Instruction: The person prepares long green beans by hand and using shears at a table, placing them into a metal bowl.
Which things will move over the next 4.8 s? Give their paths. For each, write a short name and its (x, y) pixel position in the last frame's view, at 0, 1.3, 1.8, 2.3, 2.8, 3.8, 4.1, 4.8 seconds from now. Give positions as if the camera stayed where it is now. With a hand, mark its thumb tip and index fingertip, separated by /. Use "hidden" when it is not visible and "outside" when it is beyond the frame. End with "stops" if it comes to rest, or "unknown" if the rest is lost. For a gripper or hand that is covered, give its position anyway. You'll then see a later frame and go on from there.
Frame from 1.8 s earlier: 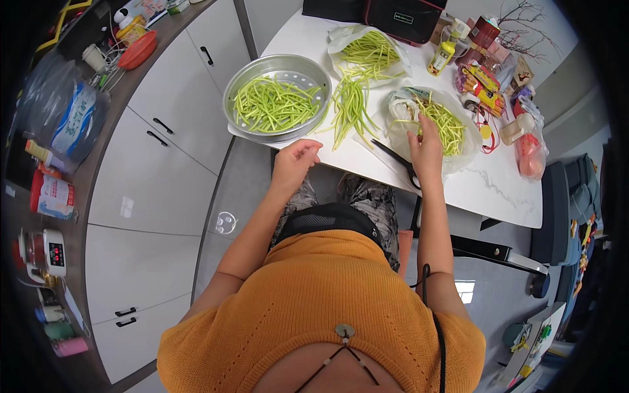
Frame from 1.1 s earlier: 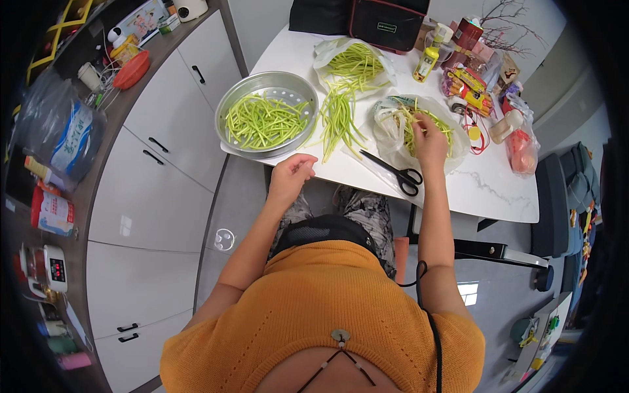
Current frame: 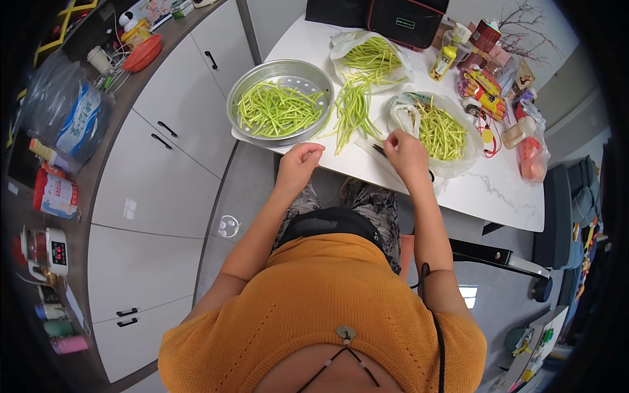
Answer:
long green bean: (368, 132) (366, 155) (367, 164) (372, 157) (367, 148) (306, 141) (310, 141) (277, 88)
left hand: (319, 153)/(323, 151) (325, 152)/(330, 142) (333, 158)/(336, 150) (339, 165)/(341, 158) (343, 167)/(347, 161) (300, 132)/(310, 127) (305, 134)/(310, 130) (281, 101)/(274, 92)
right hand: (389, 143)/(393, 144) (385, 184)/(369, 151) (379, 184)/(361, 150) (375, 172)/(368, 151) (387, 153)/(386, 144) (442, 143)/(443, 136) (440, 138)/(445, 125) (366, 158)/(365, 152)

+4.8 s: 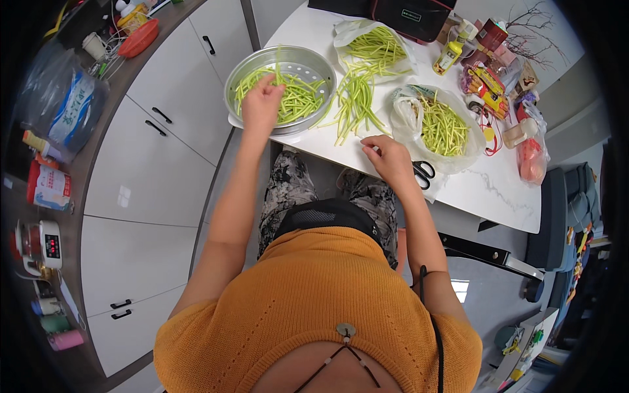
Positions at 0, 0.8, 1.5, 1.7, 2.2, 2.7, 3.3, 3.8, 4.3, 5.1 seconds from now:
long green bean: (374, 120) (365, 112) (356, 151) (355, 156) (355, 159) (362, 155) (366, 160) (360, 165) (350, 159) (316, 130)
left hand: (281, 88)/(274, 79) (302, 133)/(302, 121) (344, 143)/(347, 138) (346, 145)/(347, 143) (346, 154)/(345, 158) (353, 169)/(354, 173) (350, 176)/(348, 180) (354, 165)/(357, 161) (349, 157)/(352, 157) (308, 120)/(312, 118)
right hand: (367, 149)/(366, 143) (363, 130)/(364, 126) (358, 166)/(357, 159) (357, 167)/(359, 153) (366, 160)/(369, 140) (382, 147)/(381, 130) (379, 151)/(369, 142) (367, 156)/(365, 147) (366, 153)/(368, 149) (345, 169)/(348, 167)

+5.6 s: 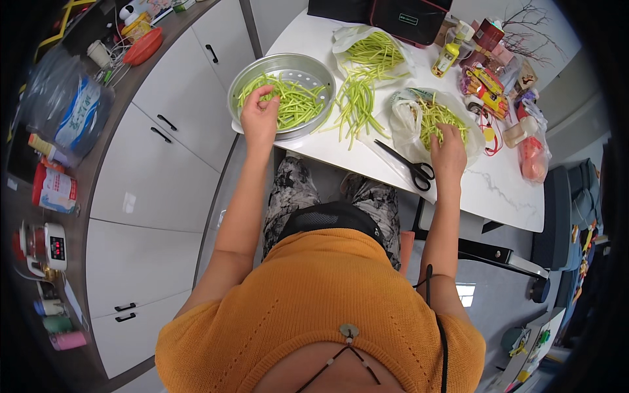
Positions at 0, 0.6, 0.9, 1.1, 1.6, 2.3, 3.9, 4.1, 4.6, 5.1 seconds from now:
long green bean: hidden hidden (366, 96) (368, 102) (395, 125) (357, 146) (366, 157) (364, 161) (365, 152) (362, 154)
left hand: (275, 98)/(273, 91) (272, 112)/(271, 107) (289, 127)/(288, 121) (300, 132)/(300, 127) (342, 155)/(346, 149) (337, 151)/(336, 148) (353, 158)/(356, 156) (356, 167)/(361, 163) (351, 165)/(351, 162) (348, 163)/(344, 159)
right hand: (435, 134)/(437, 128) (368, 124)/(371, 120) (354, 118)/(363, 114) (365, 119)/(371, 118) (374, 145)/(370, 143) (369, 157)/(371, 152) (376, 139)/(374, 136) (377, 140)/(375, 135) (390, 137)/(371, 140) (380, 146)/(368, 143)

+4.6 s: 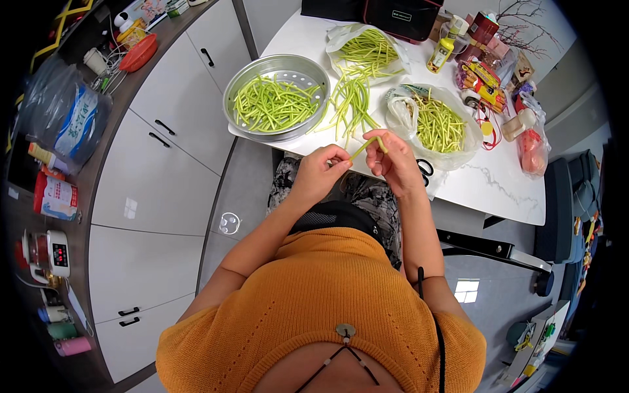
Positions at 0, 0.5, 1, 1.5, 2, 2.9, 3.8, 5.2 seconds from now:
long green bean: (361, 150) (358, 152) (359, 148) (356, 154) (356, 152) (346, 133) (358, 147) (356, 157)
left hand: (348, 164)/(348, 161) (344, 162)/(340, 158) (341, 160)/(341, 154) (340, 158)/(339, 154) (345, 162)/(344, 154) (334, 141)/(339, 132) (335, 151)/(340, 139) (328, 145)/(337, 137)
right hand: (385, 134)/(366, 138) (376, 143)/(364, 141) (391, 135)/(365, 136) (368, 164)/(356, 148) (370, 150)/(360, 143) (368, 153)/(366, 143) (379, 158)/(369, 165) (373, 156)/(354, 173)

